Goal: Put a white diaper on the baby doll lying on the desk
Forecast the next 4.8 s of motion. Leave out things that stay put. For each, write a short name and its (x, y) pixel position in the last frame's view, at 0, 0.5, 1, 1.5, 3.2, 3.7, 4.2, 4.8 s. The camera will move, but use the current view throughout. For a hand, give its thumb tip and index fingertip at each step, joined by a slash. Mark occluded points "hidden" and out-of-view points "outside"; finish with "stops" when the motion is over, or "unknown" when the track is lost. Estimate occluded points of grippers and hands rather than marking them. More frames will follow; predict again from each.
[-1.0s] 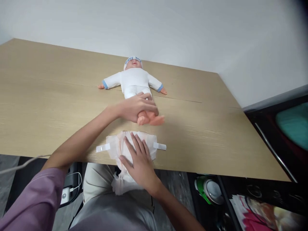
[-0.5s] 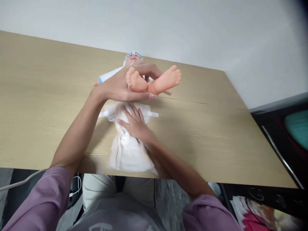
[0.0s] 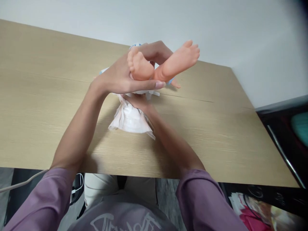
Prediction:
baby doll in white outfit: (142, 72) (144, 81) (143, 89) (138, 88) (135, 101) stops
white diaper: (132, 116) (133, 117) (133, 117) (133, 117) (133, 104) (137, 107) (133, 108) (133, 108)
left hand: (165, 90)/(171, 73) (167, 98)/(169, 82) (128, 127)/(134, 114) (110, 122)/(124, 121) (128, 81)/(122, 96) (142, 85)/(141, 82) (153, 109)/(152, 95) (150, 108)/(153, 97)
right hand: (119, 95)/(125, 88) (149, 109)/(151, 97) (158, 119)/(147, 111) (160, 124)/(146, 120) unknown

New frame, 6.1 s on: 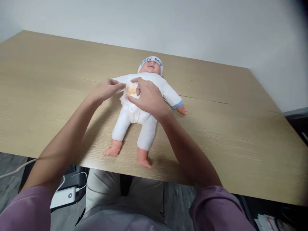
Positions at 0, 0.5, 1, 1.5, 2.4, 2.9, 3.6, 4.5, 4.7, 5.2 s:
white diaper: (135, 104) (136, 104) (136, 104) (140, 107) (142, 104) (142, 105) stops
left hand: (125, 86)/(116, 92) (134, 83)/(130, 85) (128, 80)/(126, 88) (135, 125)/(126, 126) (138, 120)/(130, 121) (137, 118)/(126, 110) (138, 112)/(138, 110) (135, 110)/(133, 109) (133, 112)/(129, 111) (114, 93)/(109, 82)
right hand: (125, 95)/(129, 84) (132, 86)/(132, 80) (144, 86)/(137, 83) (142, 131)/(143, 131) (144, 122)/(145, 123) (147, 119)/(156, 115) (147, 117)/(151, 122) (148, 117)/(152, 123) (151, 118)/(151, 118) (170, 107)/(174, 100)

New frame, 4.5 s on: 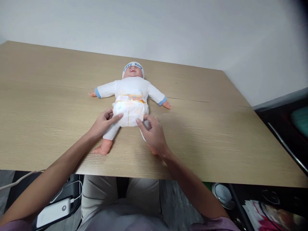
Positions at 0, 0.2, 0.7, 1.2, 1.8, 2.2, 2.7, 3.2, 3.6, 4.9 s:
baby doll in white outfit: (130, 100) (130, 100) (130, 100) (134, 102) outside outside outside outside outside (115, 222)
white diaper: (130, 111) (130, 111) (131, 111) (135, 114) outside outside outside outside outside (163, 217)
left hand: (124, 114)/(123, 113) (123, 117)/(120, 116) (105, 100)/(99, 89) (116, 98)/(109, 93) outside outside outside/(141, 229) (139, 230)/(138, 230) outside (146, 216)/(148, 199)
right hand: (137, 120)/(142, 125) (140, 121)/(140, 121) (157, 110)/(161, 103) (153, 93)/(154, 92) (157, 228)/(144, 213) (135, 193)/(130, 184) (144, 199)/(144, 202) (141, 205)/(133, 201) outside (176, 209)/(171, 205)

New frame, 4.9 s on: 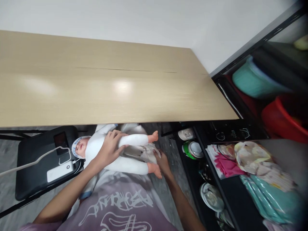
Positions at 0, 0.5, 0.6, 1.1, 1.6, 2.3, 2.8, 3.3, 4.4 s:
baby doll in white outfit: (107, 153) (107, 158) (106, 158) (107, 158) (106, 158) (110, 167) (123, 156) (118, 124) (114, 68)
white diaper: (142, 151) (137, 143) (136, 142) (131, 134) (129, 134) (126, 131) (126, 131) (126, 131) hidden
left hand: (127, 144)/(128, 136) (129, 156)/(134, 147) (129, 156)/(133, 147) (129, 156)/(134, 147) (129, 160)/(134, 152) (89, 176)/(80, 169) (95, 150)/(92, 138) (96, 111)/(89, 107) (100, 63)/(91, 62)

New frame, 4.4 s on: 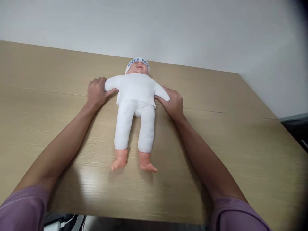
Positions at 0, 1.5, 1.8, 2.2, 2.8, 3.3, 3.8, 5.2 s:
baby doll in white outfit: (136, 99) (137, 99) (137, 99) (137, 99) (137, 99) (137, 99) (138, 99) (135, 90)
white diaper: hidden outside outside hidden outside (128, 218) (128, 219) (131, 135)
left hand: (118, 89)/(107, 85) (148, 220)/(138, 205) outside outside outside/(123, 230) (96, 210)/(106, 196) (133, 147)/(151, 149) (173, 121)/(172, 98)
right hand: (155, 96)/(158, 88) (162, 217)/(165, 205) outside outside outside (119, 205)/(121, 176) (120, 200)/(118, 175) (134, 114)/(134, 109)

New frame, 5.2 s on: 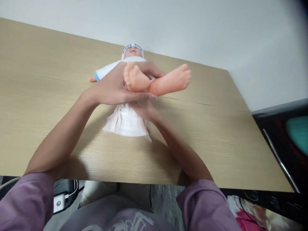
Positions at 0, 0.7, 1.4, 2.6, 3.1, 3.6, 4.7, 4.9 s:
baby doll in white outfit: (134, 77) (131, 88) (131, 89) (131, 99) stops
white diaper: (128, 121) (128, 123) (129, 123) (132, 105) (132, 109) (133, 108) (131, 108) (127, 109)
left hand: (161, 100)/(163, 85) (113, 129)/(124, 120) (120, 135)/(123, 122) (123, 82)/(113, 92) (154, 106)/(150, 99) (150, 112)/(150, 97) (116, 95)/(116, 90) (109, 100)/(106, 98)
right hand: (131, 102)/(131, 97) (154, 125)/(143, 122) (143, 134)/(140, 119) (150, 94)/(149, 97) (153, 108)/(157, 109) (160, 105)/(161, 113) (145, 112)/(142, 97) (129, 100)/(128, 95)

